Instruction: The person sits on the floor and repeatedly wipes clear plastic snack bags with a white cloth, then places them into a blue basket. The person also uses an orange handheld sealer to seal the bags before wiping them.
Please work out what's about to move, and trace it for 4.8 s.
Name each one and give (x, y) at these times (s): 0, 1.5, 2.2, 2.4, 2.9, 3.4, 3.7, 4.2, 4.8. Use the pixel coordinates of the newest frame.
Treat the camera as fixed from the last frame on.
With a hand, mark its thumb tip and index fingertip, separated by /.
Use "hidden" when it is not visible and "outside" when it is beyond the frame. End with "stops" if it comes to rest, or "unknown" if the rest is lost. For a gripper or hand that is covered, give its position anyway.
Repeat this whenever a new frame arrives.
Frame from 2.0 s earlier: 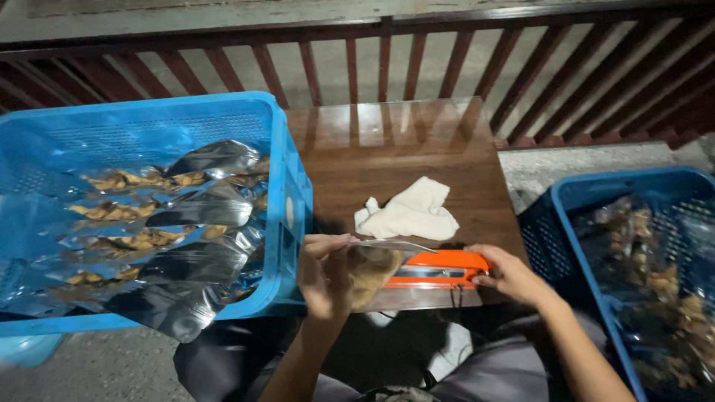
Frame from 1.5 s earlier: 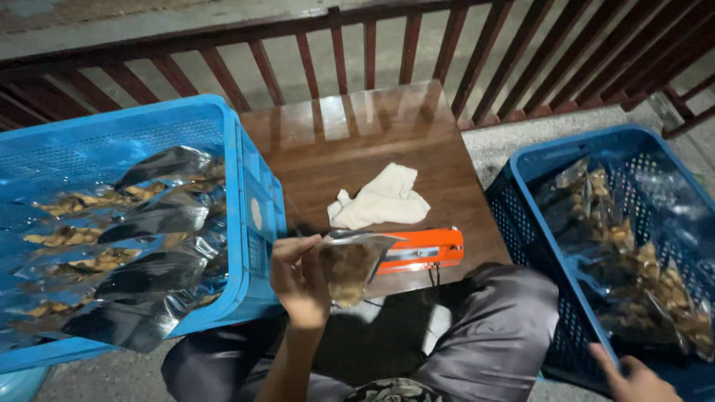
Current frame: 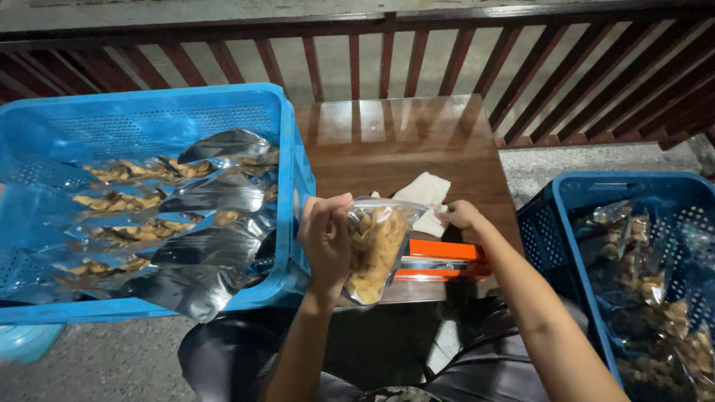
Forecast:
clear and silver snack bag: (377, 248) (405, 265) (384, 283) (387, 274) (391, 294) (388, 295) (375, 297) (384, 290) (388, 303)
white cloth: (425, 198) (444, 235) (420, 239) (424, 245) (429, 262) (418, 249) (408, 248) (425, 250) (419, 255)
left hand: (345, 205)/(347, 197) (411, 205)/(401, 205) (399, 218)/(388, 210) (409, 224)/(396, 215) (394, 231)/(401, 234) (400, 220)/(406, 207) (389, 216)/(395, 207) (387, 216)/(388, 215) (397, 236)/(390, 237)
right hand: (431, 212)/(442, 210) (433, 231)/(437, 211) (425, 263)/(436, 220) (430, 242)/(432, 217) (432, 253)/(427, 226) (413, 258)/(408, 222) (410, 250)/(406, 219) (433, 243)/(432, 221) (411, 238)/(408, 225)

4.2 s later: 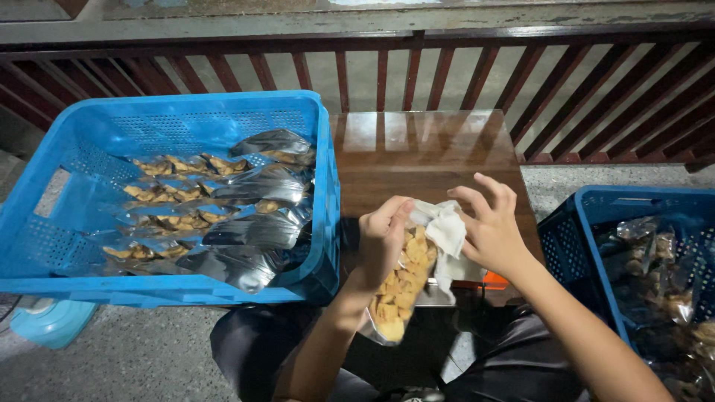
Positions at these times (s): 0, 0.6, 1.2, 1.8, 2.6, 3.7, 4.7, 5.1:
clear and silver snack bag: (404, 274) (408, 282) (434, 243) (436, 195) (428, 181) (403, 179) (415, 185) (453, 193)
white cloth: (446, 234) (441, 239) (490, 218) (460, 245) (458, 221) (442, 237) (464, 253) (469, 264)
left hand: (410, 204)/(411, 203) (421, 219)/(414, 220) (409, 171)/(415, 172) (429, 196)/(418, 160) (412, 229)/(434, 206) (377, 177)/(410, 168) (377, 158)/(420, 147) (433, 167)/(447, 164)
right hand: (451, 233)/(450, 212) (431, 225)/(429, 213) (478, 221)/(468, 209) (431, 277)/(443, 234) (428, 219)/(464, 179) (417, 291)/(404, 252) (457, 270)/(470, 230) (484, 230)/(496, 188)

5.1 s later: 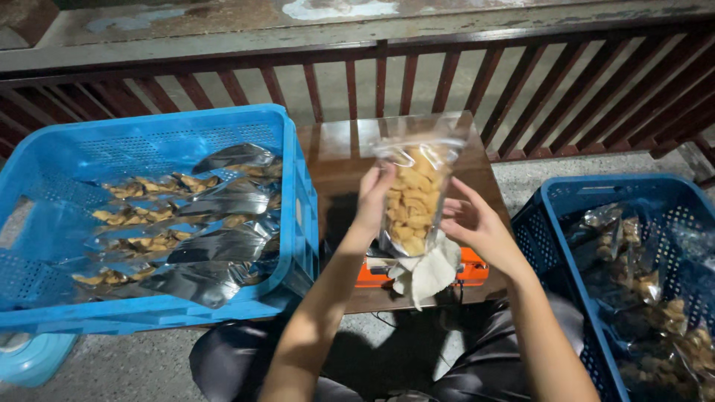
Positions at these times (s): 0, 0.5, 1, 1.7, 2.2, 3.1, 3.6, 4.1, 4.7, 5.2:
clear and silver snack bag: (416, 192) (477, 174) (483, 204) (467, 211) stops
clear and silver snack bag: (239, 161) (239, 161) (239, 161) (239, 161) (239, 161) (238, 162) (222, 149) (366, 249) (401, 241) (403, 251)
white cloth: (427, 269) (427, 269) (433, 253) (442, 261) (379, 308) (257, 232) (283, 232) (409, 242) (427, 213) (430, 205)
left hand: (388, 168)/(404, 165) (456, 165)/(452, 147) (463, 212)/(446, 219) (446, 258)/(445, 248) (345, 229)/(332, 227) (185, 162)/(184, 158) (149, 134)/(131, 122) (328, 182)/(327, 171) (400, 188)/(394, 190) (399, 205)/(393, 194)
right hand: (443, 226)/(453, 185) (472, 190)/(487, 167) (483, 217)/(494, 197) (444, 280)/(443, 261) (407, 263)/(376, 256) (333, 179)/(300, 175) (343, 183)/(320, 182) (476, 204)/(459, 175) (443, 211)/(446, 193) (449, 211)/(453, 194)

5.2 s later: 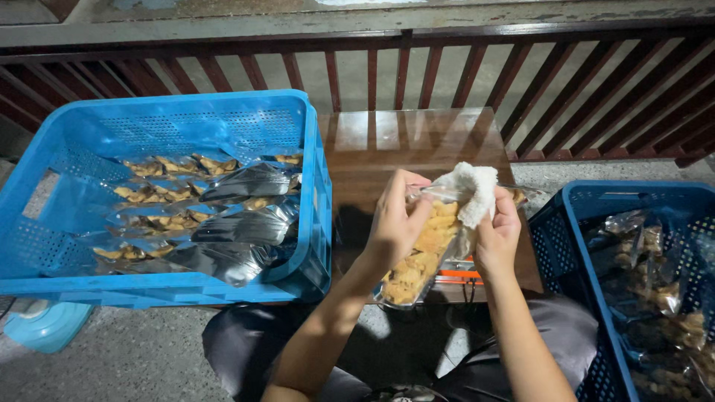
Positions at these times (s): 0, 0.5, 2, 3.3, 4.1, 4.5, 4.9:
clear and silver snack bag: (425, 243) (406, 253) (401, 251) (410, 227) (399, 257) (404, 267) (400, 262)
white cloth: (473, 193) (457, 190) (435, 223) (442, 226) (427, 224) (422, 223) (445, 260)
left hand: (429, 195)/(423, 184) (415, 188)/(413, 182) (405, 199)/(413, 192) (402, 196)/(411, 190) (401, 203)/(406, 200) (406, 220)/(410, 209) (405, 201)/(406, 203)
right hand: (477, 205)/(481, 188) (429, 218)/(435, 196) (429, 225)/(427, 208) (443, 230)/(445, 214) (444, 250)/(424, 227) (422, 224)/(423, 216) (436, 238)/(434, 228)

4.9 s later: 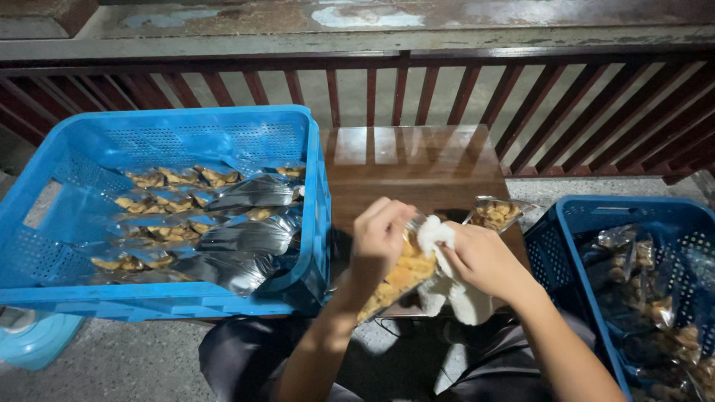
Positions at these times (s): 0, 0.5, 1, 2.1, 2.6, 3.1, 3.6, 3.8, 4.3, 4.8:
clear and silver snack bag: (402, 271) (403, 269) (407, 258) (411, 201) (407, 217) (411, 222) (408, 214) (393, 203) (392, 204) (384, 206)
white cloth: (447, 268) (419, 229) (457, 223) (403, 248) (419, 204) (424, 203) (425, 211) (419, 226) (423, 283) (410, 268)
left hand: (409, 211)/(410, 212) (401, 221)/(408, 211) (397, 194)/(400, 199) (406, 214)/(400, 189) (401, 225)/(398, 201) (424, 233)/(401, 200) (433, 231)/(396, 201) (410, 215)/(382, 193) (368, 200)/(377, 189) (348, 198)/(384, 189)
right hand: (438, 247)/(436, 238) (420, 238)/(420, 221) (458, 232)/(449, 224) (403, 263)/(410, 222) (432, 187)/(411, 184) (439, 198)/(426, 181) (433, 224)/(422, 206) (422, 241)/(429, 217) (458, 249)/(427, 233) (405, 291)/(400, 253)

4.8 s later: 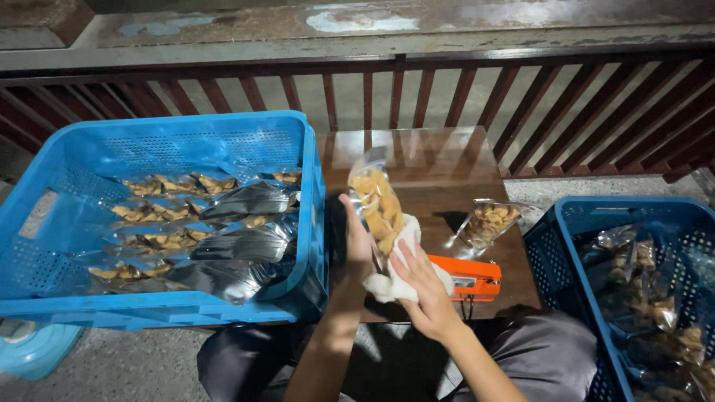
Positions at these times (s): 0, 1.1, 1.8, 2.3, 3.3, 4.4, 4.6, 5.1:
clear and silver snack bag: (377, 210) (384, 195) (441, 196) (441, 219) (432, 221) (432, 221) (432, 221) hidden
clear and silver snack bag: (249, 201) (249, 201) (249, 201) (249, 201) (249, 201) (235, 206) (235, 202) (396, 253)
white cloth: (404, 271) (401, 261) (414, 275) (414, 275) (410, 279) (290, 218) (303, 212) (453, 236)
left hand: (342, 202)/(378, 193) (362, 189)/(360, 166) (437, 179)/(442, 160) (430, 204)/(434, 193) (394, 211)/(398, 211) (193, 209)/(198, 200) (190, 195)/(192, 185) (379, 190)/(380, 184)
right hand: (400, 294)/(394, 256) (394, 264)/(426, 219) (453, 207)/(478, 172) (450, 221)/(470, 214) (457, 278)/(454, 273) (280, 207)/(277, 188) (301, 210)/(302, 191) (439, 207)/(471, 188)

